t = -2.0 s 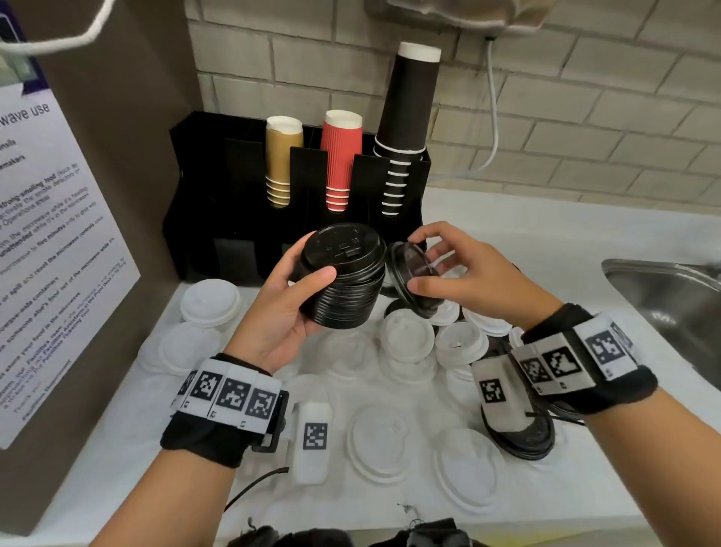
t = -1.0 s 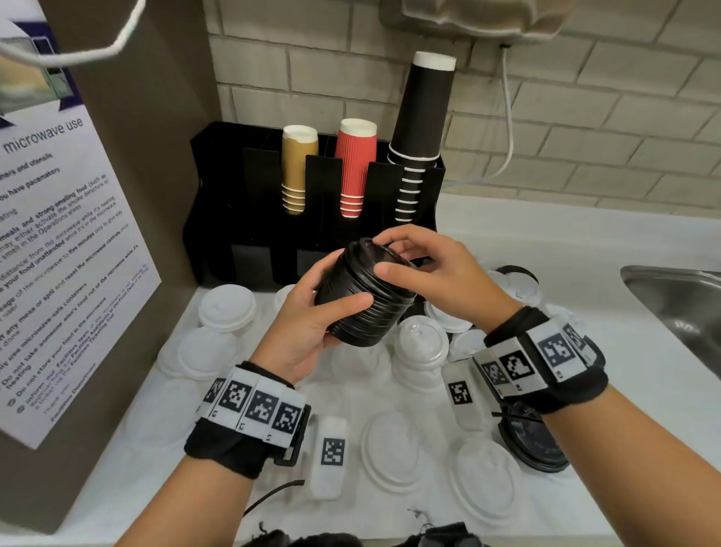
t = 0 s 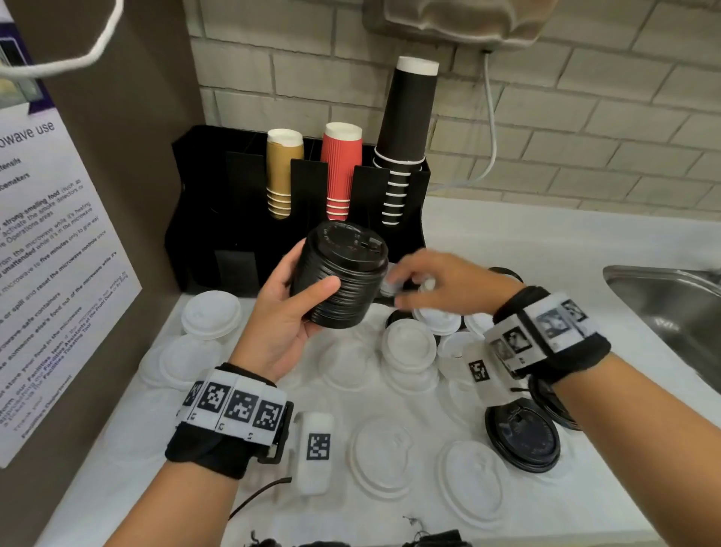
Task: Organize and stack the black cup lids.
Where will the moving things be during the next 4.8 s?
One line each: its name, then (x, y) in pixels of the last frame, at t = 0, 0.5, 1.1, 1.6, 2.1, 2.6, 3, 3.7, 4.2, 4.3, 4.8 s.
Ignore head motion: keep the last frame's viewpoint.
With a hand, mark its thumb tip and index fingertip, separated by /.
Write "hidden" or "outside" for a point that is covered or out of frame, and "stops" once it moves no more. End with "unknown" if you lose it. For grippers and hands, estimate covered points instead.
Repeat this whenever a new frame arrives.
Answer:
stack of black cup lids: (340, 275) (316, 268) (319, 272) (352, 290) (380, 303) (396, 305) (409, 305) (409, 311) (410, 315) (411, 315) (395, 299)
black cup lid: (398, 318) (410, 330) (387, 267) (384, 255) (400, 280) hidden hidden hidden hidden hidden hidden
black cup lid: (523, 434) (523, 434) (523, 434) (523, 434) (523, 434) (523, 434) (515, 434) (446, 290) (435, 291) (436, 292) hidden
left hand: (337, 282)/(325, 237) (310, 275)/(297, 231) (312, 280)/(300, 235) (360, 301)/(345, 246) (386, 313)/(373, 257) (396, 306)/(388, 264) (404, 304)/(400, 261) (416, 318)/(405, 264) (419, 327)/(409, 268) (417, 326)/(410, 268) (394, 302)/(385, 248)
right hand: (393, 296)/(386, 279) (399, 345)/(377, 289) (389, 296)/(381, 246) (386, 278)/(372, 213) (401, 297)/(384, 243) (476, 394)/(453, 309) (539, 467)/(489, 396) (438, 308)/(430, 250) (433, 311)/(412, 254) (431, 311)/(413, 255) (454, 276)/(449, 277)

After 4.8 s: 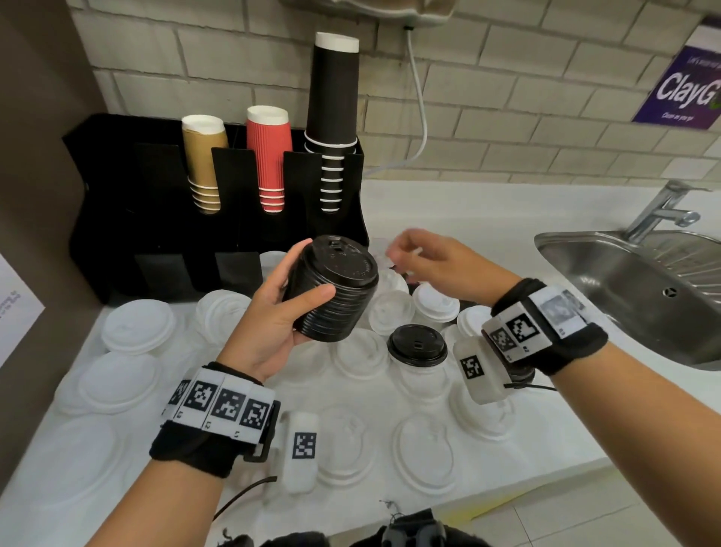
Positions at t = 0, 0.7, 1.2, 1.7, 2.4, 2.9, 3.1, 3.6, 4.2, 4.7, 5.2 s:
stack of black cup lids: (331, 288) (317, 287) (316, 289) (326, 286) (353, 292) (345, 274) (334, 270) (343, 278) (341, 288) (339, 293) (346, 297)
black cup lid: (417, 344) (413, 346) (384, 284) (351, 259) (376, 264) hidden hidden hidden hidden hidden hidden
black cup lid: (519, 374) (519, 374) (519, 374) (519, 374) (519, 374) (519, 374) (519, 374) (510, 370) (456, 371) (384, 280) (369, 275)
left hand: (329, 291)/(318, 235) (311, 290)/(304, 240) (310, 290)/(304, 242) (341, 288)/(315, 235) (361, 293)/(343, 239) (345, 281)/(325, 226) (330, 275)/(311, 224) (339, 282)/(322, 231) (340, 290)/(323, 241) (344, 298)/(326, 244) (352, 303)/(334, 246)
right hand: (389, 258)/(386, 259) (399, 354)/(409, 323) (381, 272)/(386, 262) (357, 274)/(337, 223) (366, 279)/(338, 231) (386, 243)/(367, 209) (451, 329)/(464, 302) (494, 377)/(483, 302) (450, 364)/(412, 307) (387, 273)/(364, 228) (373, 269)/(341, 234)

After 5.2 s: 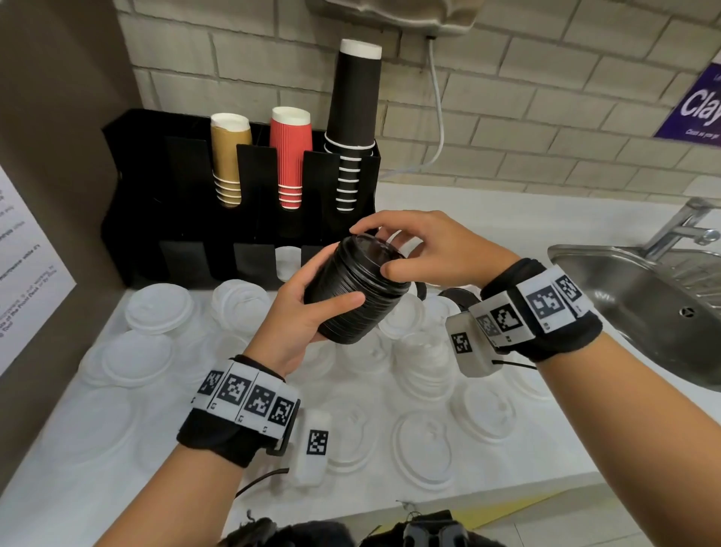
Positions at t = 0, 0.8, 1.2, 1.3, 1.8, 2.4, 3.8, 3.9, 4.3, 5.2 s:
stack of black cup lids: (355, 290) (330, 255) (318, 249) (319, 249) (329, 256) (339, 259) (358, 257) (356, 257) (357, 258) (360, 268)
black cup lid: (418, 283) (418, 283) (400, 285) (400, 284) (401, 253) (369, 231) hidden hidden hidden hidden
black cup lid: (458, 298) (458, 298) (458, 298) (458, 298) (458, 298) (458, 298) (457, 301) (459, 302) (444, 237) (380, 237)
left hand: (361, 295)/(347, 240) (325, 263)/(305, 214) (312, 259)/(294, 211) (314, 258)/(295, 210) (324, 262)/(305, 217) (345, 267)/(325, 218) (352, 267)/(339, 218) (350, 268)/(337, 220) (354, 269)/(341, 221) (363, 278)/(347, 228)
right hand: (383, 264)/(354, 229) (410, 247)/(402, 249) (409, 289)/(391, 271) (406, 300)/(388, 268) (393, 249)/(392, 223) (368, 247)/(352, 202) (460, 326)/(441, 288) (459, 320)/(440, 287) (437, 241)/(434, 215) (380, 250)/(357, 210)

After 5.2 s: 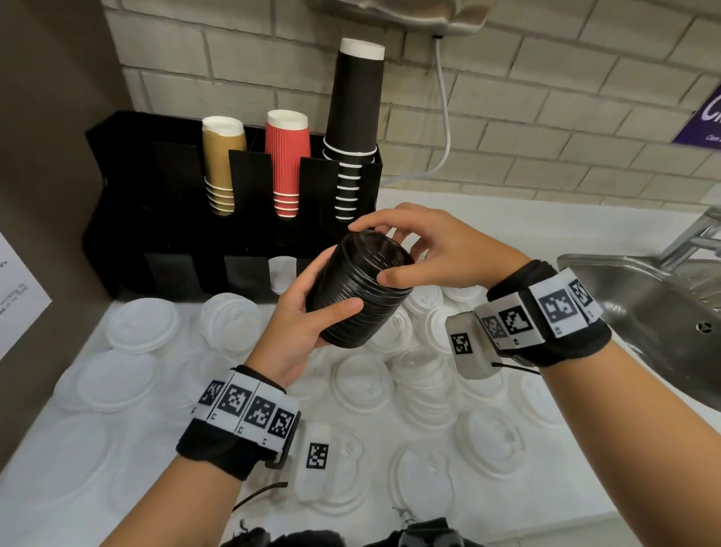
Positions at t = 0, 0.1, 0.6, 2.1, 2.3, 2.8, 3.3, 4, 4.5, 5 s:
stack of black cup lids: (356, 290) (358, 289) (366, 272) (368, 295) (366, 292) (357, 284) (337, 259) (317, 256) (317, 258) (326, 262)
black cup lid: (508, 343) (508, 343) (508, 343) (393, 264) (389, 262) (378, 254) hidden hidden hidden hidden
black cup lid: (397, 288) (397, 288) (397, 288) (397, 288) (397, 288) (397, 288) (397, 288) (399, 281) (400, 294) (404, 221)
left hand: (360, 302)/(343, 245) (360, 301)/(345, 244) (354, 290)/(340, 237) (371, 314)/(356, 251) (366, 309)/(353, 248) (360, 299)/(345, 241) (334, 278)/(312, 225) (311, 274)/(286, 223) (310, 277)/(288, 224) (324, 279)/(302, 227)
right hand: (379, 271)/(355, 226) (378, 274)/(355, 225) (500, 299)/(518, 286) (391, 275)/(374, 228) (389, 273)/(367, 226) (380, 268)/(346, 223) (387, 182)/(374, 185) (395, 295)/(395, 261) (396, 309)/(399, 273) (401, 224)/(415, 201)

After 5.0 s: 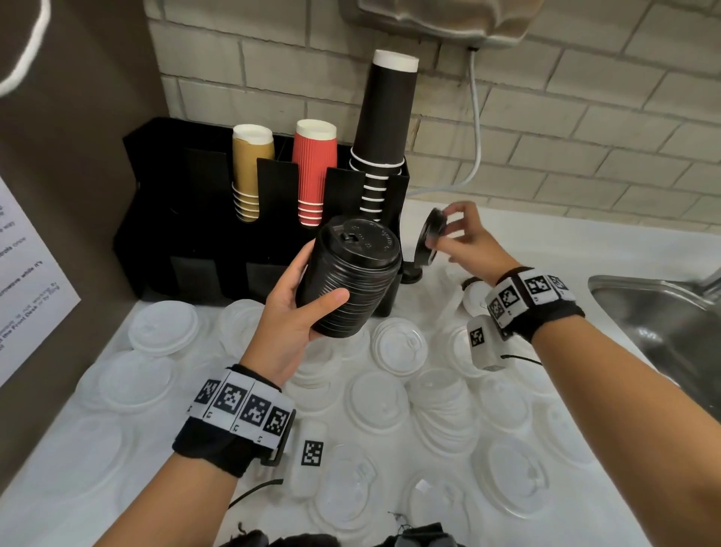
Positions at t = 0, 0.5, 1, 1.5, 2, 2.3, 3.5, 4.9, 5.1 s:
stack of black cup lids: (348, 276) (363, 284) (369, 288) (356, 270) (334, 243) (330, 242) (363, 280) (349, 253) (351, 254)
black cup lid: (429, 237) (397, 253) (396, 257) hidden hidden hidden hidden hidden hidden
black cup lid: (410, 272) (410, 272) (410, 272) (410, 272) (404, 264) (404, 262) (400, 245) hidden hidden
left hand: (345, 295)/(325, 239) (368, 302)/(346, 243) (374, 309)/(355, 246) (359, 291)/(333, 234) (332, 269)/(305, 210) (331, 266)/(305, 209) (366, 300)/(341, 241) (343, 276)/(320, 222) (345, 277)/(323, 223)
right hand: (426, 239)/(442, 216) (393, 267)/(381, 216) (396, 267)/(366, 225) (392, 219)/(381, 186) (396, 277)/(399, 260) (396, 279)/(396, 254) (412, 262)/(398, 215) (476, 262)/(476, 258) (452, 278)/(469, 270)

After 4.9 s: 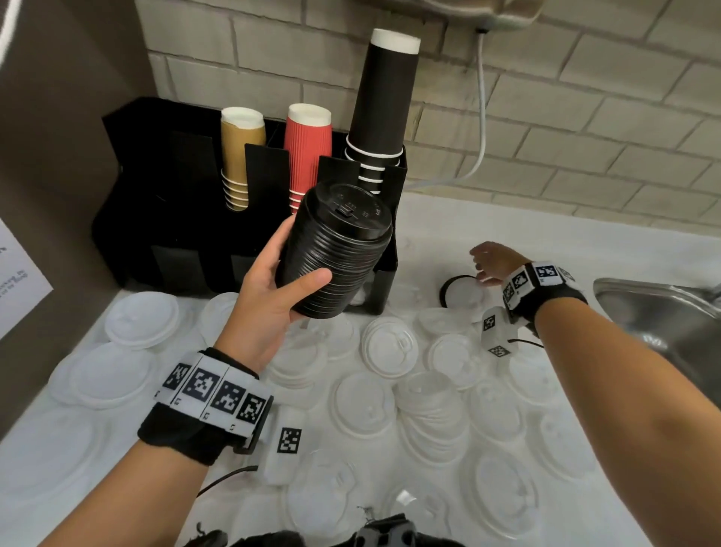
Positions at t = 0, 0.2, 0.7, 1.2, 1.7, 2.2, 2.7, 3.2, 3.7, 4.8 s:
stack of black cup lids: (333, 250) (336, 251) (332, 254) (343, 287) (329, 292) (325, 288) (303, 292) (116, 212) (92, 194) (56, 162)
black cup lid: (456, 291) (450, 288) (457, 258) (386, 271) (332, 263) (321, 260) (288, 262) hidden hidden hidden
left hand: (326, 275)/(304, 216) (328, 276)/(308, 217) (324, 276)/(303, 218) (343, 309)/(323, 249) (329, 318)/(310, 252) (323, 311)/(301, 247) (301, 318)/(279, 249) (102, 243)/(90, 186) (68, 229)/(57, 172) (22, 187)/(30, 138)
right hand: (477, 261)/(476, 257) (451, 276)/(469, 269) (462, 238)/(465, 241) (423, 222)/(409, 185) (358, 261)/(344, 220) (345, 282)/(339, 223) (312, 286)/(298, 224) (202, 438)/(162, 406) (191, 478)/(99, 491) (108, 454)/(48, 386)

